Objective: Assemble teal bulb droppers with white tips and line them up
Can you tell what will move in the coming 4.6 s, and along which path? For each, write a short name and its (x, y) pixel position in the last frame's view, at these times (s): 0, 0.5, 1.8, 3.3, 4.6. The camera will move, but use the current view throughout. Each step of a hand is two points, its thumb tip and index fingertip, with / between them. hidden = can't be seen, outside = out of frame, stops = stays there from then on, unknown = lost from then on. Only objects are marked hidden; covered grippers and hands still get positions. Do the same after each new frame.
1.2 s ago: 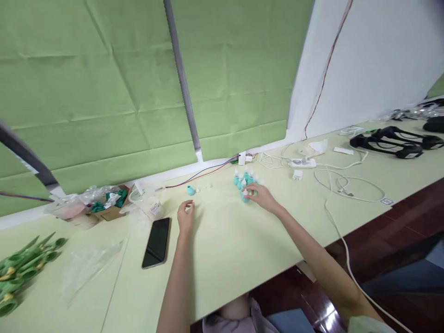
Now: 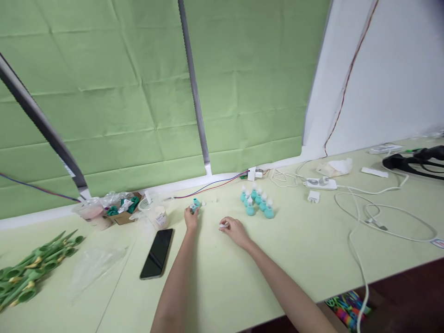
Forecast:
white dropper tip: (222, 226) (222, 226) (215, 228) (217, 227) (202, 226)
small clear cap: hidden hidden hidden (221, 227) (213, 202)
left hand: (197, 207)/(196, 207) (198, 209)/(193, 207) (214, 230)/(215, 227) (216, 230)/(215, 225) (201, 226)/(202, 226)
right hand: (220, 230)/(221, 227) (220, 228)/(220, 226) (217, 229)/(216, 228) (217, 227)/(218, 226) (212, 201)/(212, 201)

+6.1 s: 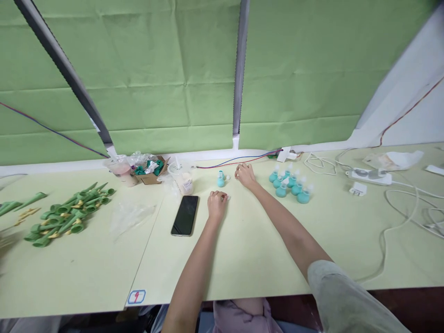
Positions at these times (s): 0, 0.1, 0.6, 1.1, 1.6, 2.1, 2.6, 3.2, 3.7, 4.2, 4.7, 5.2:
teal bulb bottle: (221, 182) (221, 182) (221, 182) (221, 182) (221, 182) (221, 182) (221, 182) (221, 182) (221, 182) (221, 182) (230, 194) (232, 197)
white dropper tip: (228, 197) (228, 197) (229, 197) (229, 197) (229, 197) (229, 197) (230, 197) (230, 196) (229, 180) stops
left hand: (227, 196)/(227, 196) (227, 197)/(227, 196) (227, 198)/(227, 196) (228, 198)/(227, 196) (228, 198)/(227, 196) (228, 198)/(227, 196) (228, 198)/(228, 196) (230, 200)/(231, 195) (222, 197)/(223, 187) (221, 196)/(223, 188) (233, 197)/(231, 189) (236, 200)/(236, 193)
right hand: (236, 175)/(236, 178) (236, 175)/(236, 178) (237, 176)/(237, 177) (238, 175)/(237, 177) (238, 176)/(237, 179) (237, 170)/(236, 173) (234, 190)/(230, 187) (232, 198)/(232, 196) (231, 181)/(231, 180) (225, 178)/(221, 169) (238, 193)/(235, 188) (243, 196)/(241, 195)

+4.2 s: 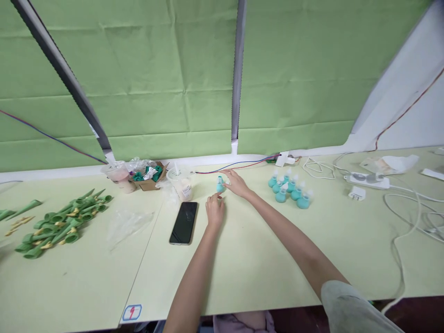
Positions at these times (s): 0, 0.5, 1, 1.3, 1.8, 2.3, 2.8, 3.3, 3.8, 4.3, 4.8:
teal bulb bottle: (220, 188) (230, 200) (234, 203) (235, 205) (236, 206) (227, 201) (226, 199) (226, 200) (231, 202) (229, 204) (219, 199)
left hand: (220, 202)/(222, 194) (232, 203)/(230, 194) (235, 206)/(235, 199) (236, 208)/(238, 203) (237, 208)/(239, 202) (229, 202)/(229, 196) (229, 202)/(229, 195) (230, 202)/(229, 195) (234, 204)/(232, 200) (231, 203)/(227, 205) (223, 197)/(220, 197)
right hand: (225, 184)/(220, 174) (237, 199)/(234, 194) (243, 202)/(240, 201) (244, 203)/(240, 204) (245, 202)/(243, 205) (249, 186)/(249, 189) (233, 183)/(232, 185) (239, 177)/(237, 178) (234, 203)/(233, 204) (246, 196)/(241, 193) (246, 183)/(239, 179)

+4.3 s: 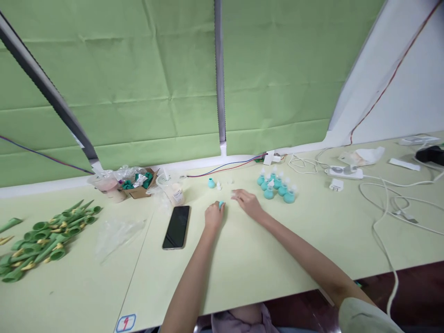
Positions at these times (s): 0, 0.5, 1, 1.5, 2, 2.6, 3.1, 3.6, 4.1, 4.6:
teal bulb bottle: (221, 204) (210, 201) (213, 199) (213, 200) (222, 200) (214, 190) stops
white dropper tip: (219, 186) (219, 186) (219, 186) (219, 186) (219, 186) (219, 185) (219, 185) (224, 199) (227, 201) (222, 185)
left hand: (222, 203)/(219, 206) (214, 199)/(211, 199) (215, 201)/(213, 195) (218, 202)/(211, 194) (224, 204)/(222, 196) (208, 196)/(201, 192) (208, 196)/(203, 193) (226, 203)/(226, 196) (227, 205)/(226, 197) (213, 203)/(213, 197)
right hand: (235, 196)/(231, 193) (236, 183)/(229, 180) (234, 184)/(229, 182) (224, 194)/(220, 189) (225, 202)/(225, 197) (213, 188)/(214, 185) (220, 185)/(219, 185) (230, 198)/(226, 197) (232, 199)/(230, 199) (222, 183)/(221, 184)

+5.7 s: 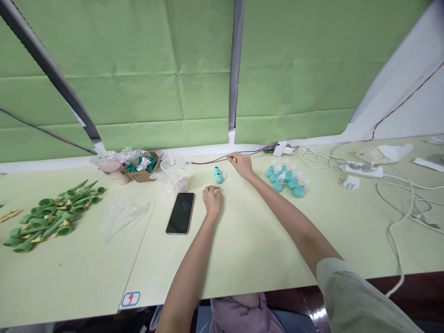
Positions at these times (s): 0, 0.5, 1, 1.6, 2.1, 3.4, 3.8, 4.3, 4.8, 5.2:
teal bulb bottle: (277, 186) (277, 186) (242, 200) (228, 196) (215, 183) (218, 186) stops
white dropper tip: (281, 178) (267, 184) (252, 192) (256, 198) (253, 200) (244, 199) stops
left hand: (217, 193)/(220, 189) (218, 192)/(220, 189) (245, 206)/(242, 191) (232, 195)/(228, 193) (219, 183)/(217, 181) (243, 202)/(241, 200) stops
right hand: (230, 159)/(228, 159) (277, 174)/(281, 170) (255, 195)/(251, 191) (256, 197)/(256, 196) (248, 203)/(249, 200) (249, 202)/(246, 200) (249, 199)/(249, 202) (250, 199)/(249, 202) (249, 199)/(248, 196) (251, 198)/(250, 202)

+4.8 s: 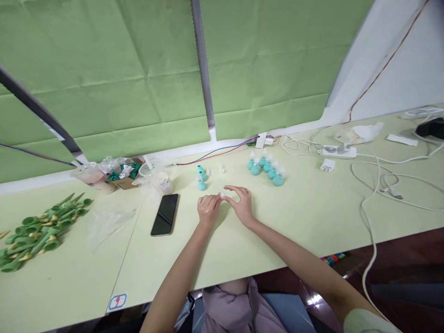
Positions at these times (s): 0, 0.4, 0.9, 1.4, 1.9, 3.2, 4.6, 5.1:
white dropper tip: (223, 195) (224, 197) (223, 195) (210, 189) (212, 191) stops
left hand: (221, 199)/(221, 196) (221, 199)/(221, 199) (220, 198)/(222, 194) (207, 191)/(208, 190) (210, 194)/(211, 193) stops
right hand: (225, 195)/(224, 191) (226, 194)/(227, 198) (229, 192)/(230, 191) (217, 176)/(217, 176) (214, 173)/(210, 173) (216, 171)/(217, 171) stops

